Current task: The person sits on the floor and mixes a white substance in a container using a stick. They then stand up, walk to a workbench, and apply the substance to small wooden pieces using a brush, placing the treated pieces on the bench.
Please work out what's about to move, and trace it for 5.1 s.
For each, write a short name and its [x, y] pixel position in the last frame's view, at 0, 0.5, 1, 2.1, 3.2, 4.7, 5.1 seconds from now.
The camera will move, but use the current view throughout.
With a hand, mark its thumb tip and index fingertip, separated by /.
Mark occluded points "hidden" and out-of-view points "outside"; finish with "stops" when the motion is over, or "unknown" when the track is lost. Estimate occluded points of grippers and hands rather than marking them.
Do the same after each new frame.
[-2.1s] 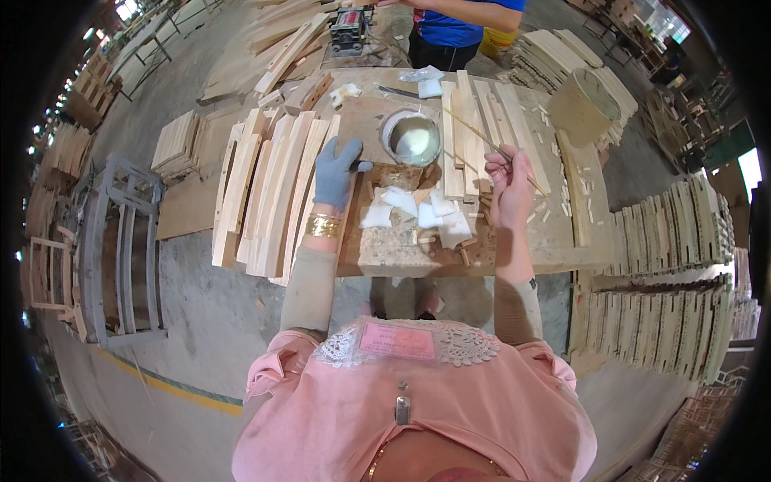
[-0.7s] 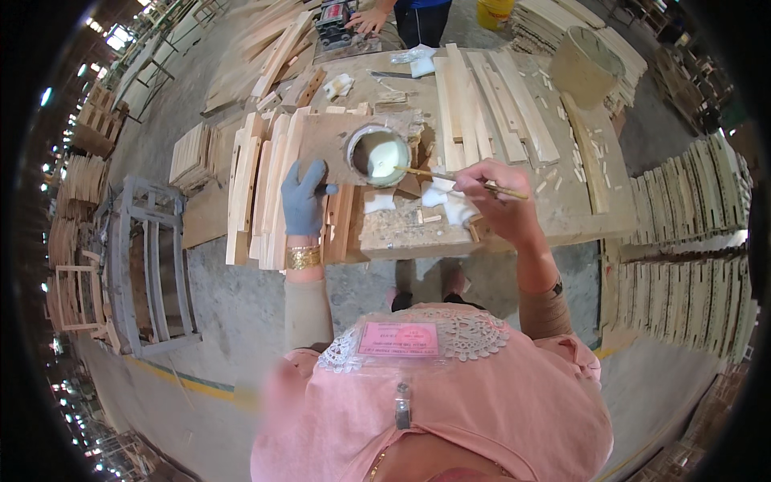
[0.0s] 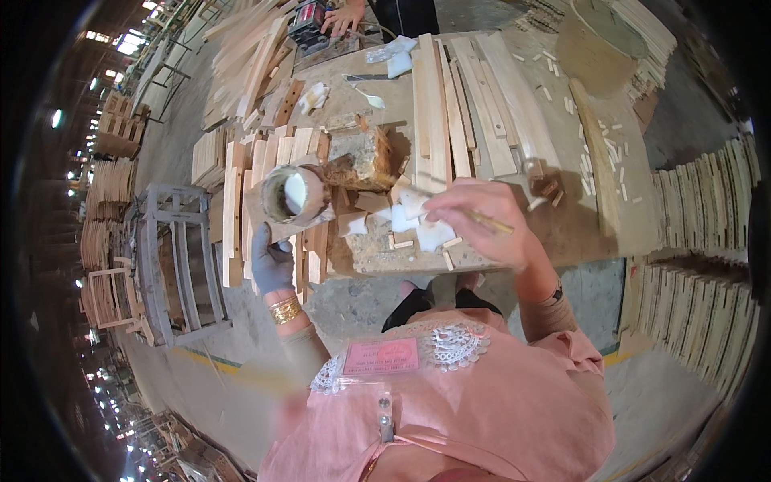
round glue can on a flat board base: [293, 195] [256, 176] [256, 158] [262, 154] [273, 134] [331, 86] [329, 88]
thin wooden glue stick: [464, 211] [413, 89] [406, 86] [413, 111] [405, 114] [362, 74] [366, 75]
left hand: [263, 224]/[266, 218] [234, 211]/[236, 202] [234, 195]/[238, 188] [241, 193]/[242, 188] [247, 171]/[249, 170] [292, 96]/[295, 98] [289, 98]/[290, 97]
right hand: [440, 215]/[431, 207] [410, 120]/[402, 86] [416, 103]/[406, 86] [424, 118]/[422, 114] [421, 122]/[419, 120] [385, 67]/[384, 66] [398, 67]/[394, 68]

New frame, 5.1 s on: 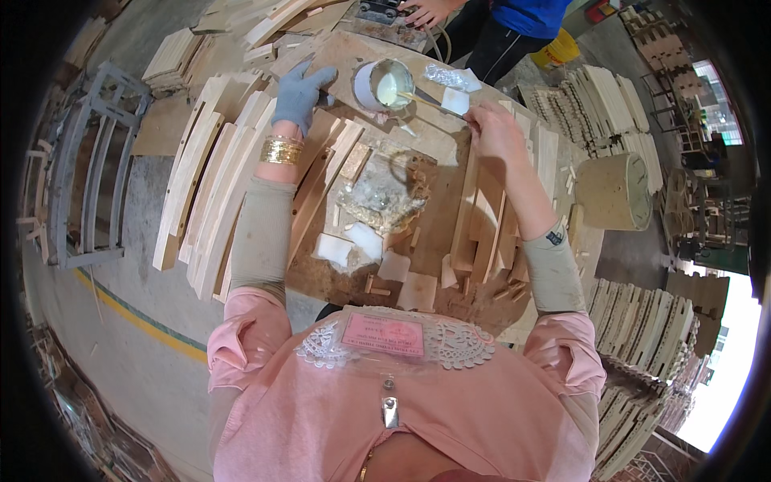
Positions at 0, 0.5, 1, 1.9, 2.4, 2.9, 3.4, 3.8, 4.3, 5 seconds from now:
round glue can on a flat board base: [383, 87] [381, 84] [379, 85] [353, 73] [351, 79] [384, 83] [376, 77] [363, 77] [352, 67] [344, 67]
thin wooden glue stick: [436, 106] [430, 103] [438, 102] [416, 146] [418, 145] [428, 101] [427, 87] [429, 98] [422, 129] [422, 130]
left hand: [333, 70]/[330, 64] [330, 69]/[326, 61] [327, 71]/[325, 65] [298, 73]/[281, 70] [302, 70]/[291, 67] [337, 65]/[332, 67] [323, 63]/[321, 62] [312, 65]/[308, 63] [300, 65]/[286, 62] [290, 67]/[279, 63]
right hand: [476, 125]/[469, 120] [462, 117]/[458, 117] [475, 116]/[471, 110] [428, 169]/[427, 162] [433, 159]/[429, 159] [457, 109]/[454, 108] [458, 94]/[455, 93] [466, 115]/[460, 113] [438, 145]/[436, 140] [442, 142]/[437, 137]

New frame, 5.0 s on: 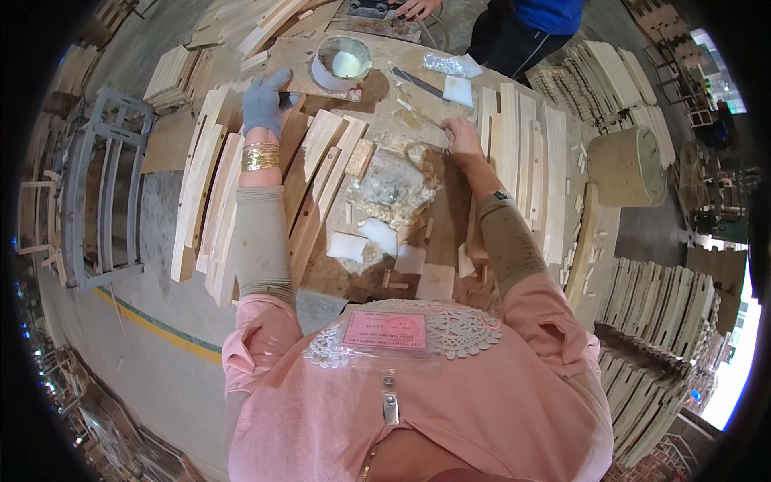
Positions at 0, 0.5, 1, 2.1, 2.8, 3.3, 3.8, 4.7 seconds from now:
round glue can on a flat board base: [341, 65] [350, 76] [371, 64] [312, 101] [210, 161] [208, 162] [215, 161] [175, 238]
thin wooden glue stick: [428, 120] [432, 104] [401, 56] [372, 51] [219, 100] [214, 138] hidden hidden
white square foam pad: [458, 90] [458, 90] [458, 90] [458, 90] [446, 62] [394, 84] [405, 113] [402, 114]
left hand: [286, 72]/[276, 69] [301, 73]/[296, 71] [310, 62]/[309, 58] [254, 118]/[255, 110] [172, 193]/[175, 186] [172, 193]/[175, 187] [179, 194]/[181, 185] [154, 281]/[153, 272]
right hand: [448, 131]/[443, 126] [458, 122]/[449, 122] [438, 48]/[431, 45] outside [454, 67]/[449, 62] [405, 92]/[400, 92] [423, 117]/[419, 117] [298, 194]/[300, 195]

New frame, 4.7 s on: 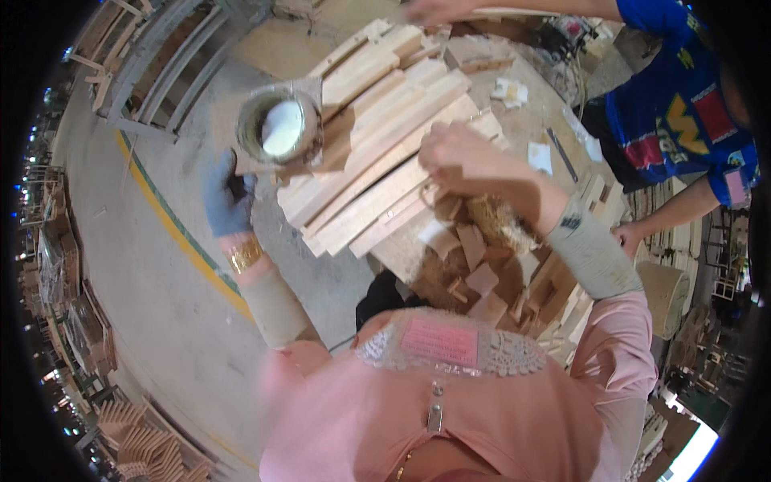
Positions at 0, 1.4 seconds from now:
round glue can on a flat board base: [277, 125] [282, 94]
left hand: [224, 152]/[228, 143] [229, 125]/[236, 114]
right hand: [439, 167]/[438, 169] [556, 129]/[556, 128]

